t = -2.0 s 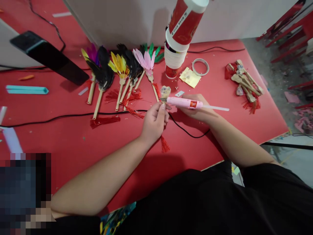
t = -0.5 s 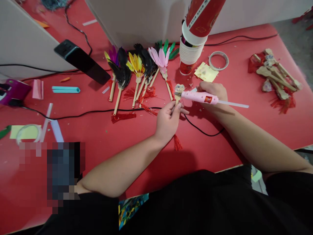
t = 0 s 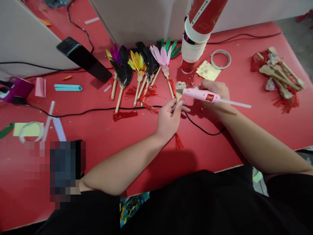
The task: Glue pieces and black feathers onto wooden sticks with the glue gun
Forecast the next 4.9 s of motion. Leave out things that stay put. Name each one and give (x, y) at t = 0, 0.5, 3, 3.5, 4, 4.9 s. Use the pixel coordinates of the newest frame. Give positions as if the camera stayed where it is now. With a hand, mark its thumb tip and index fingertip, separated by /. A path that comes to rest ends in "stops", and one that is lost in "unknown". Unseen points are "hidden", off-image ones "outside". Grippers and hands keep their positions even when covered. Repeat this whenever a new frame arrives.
pink hot glue gun: (202, 95) (206, 96) hidden (205, 105) (201, 111) (197, 104)
wooden stick with red tassel: (178, 100) (175, 100) hidden (187, 117) (183, 123) (181, 118)
left hand: (184, 99)/(184, 106) (179, 97)/(179, 110) unknown

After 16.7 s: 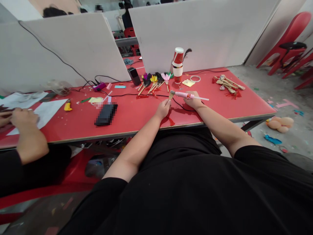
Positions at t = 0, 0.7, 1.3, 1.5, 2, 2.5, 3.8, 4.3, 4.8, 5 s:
pink hot glue gun: (185, 95) (186, 94) (186, 94) (186, 93) (187, 92) (190, 94) (169, 97) (172, 101) (174, 101) (175, 101)
right hand: (185, 98)/(185, 100) (186, 95)/(185, 98) (186, 96)/(187, 97) (186, 95)/(187, 96) (189, 92)/(189, 94) (187, 96)/(189, 97) (179, 103)/(178, 98) unknown

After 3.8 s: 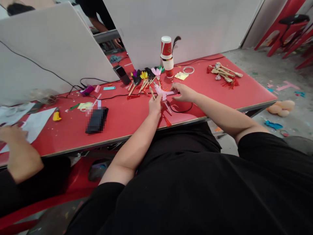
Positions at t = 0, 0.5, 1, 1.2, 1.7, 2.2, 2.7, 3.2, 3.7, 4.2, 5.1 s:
pink hot glue gun: (162, 94) (166, 98) (168, 98) (169, 98) (169, 98) (169, 99) (167, 100) (168, 100) (170, 100) stops
small metal blade: hidden hidden (171, 79) (167, 80) (169, 80) (176, 75) (171, 82) (180, 72) (173, 79) (179, 73) (187, 78)

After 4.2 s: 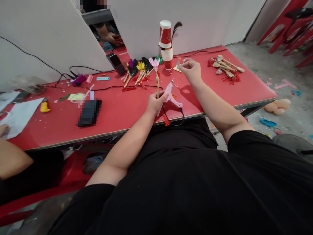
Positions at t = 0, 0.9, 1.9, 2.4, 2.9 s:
pink hot glue gun: (170, 95) (170, 94) (185, 82) (182, 83) (177, 90)
wooden stick with red tassel: (158, 91) (158, 92) (150, 93) (162, 93) hidden
small metal blade: (179, 65) (187, 71) hidden hidden hidden
left hand: (171, 93)/(167, 93) (171, 93)/(167, 93) (163, 88)/(160, 95) (164, 91)/(165, 98) unknown
right hand: (174, 68)/(180, 70) (179, 62)/(187, 66) (173, 87)/(182, 89) (173, 91)/(174, 91) (171, 98)/(175, 98)

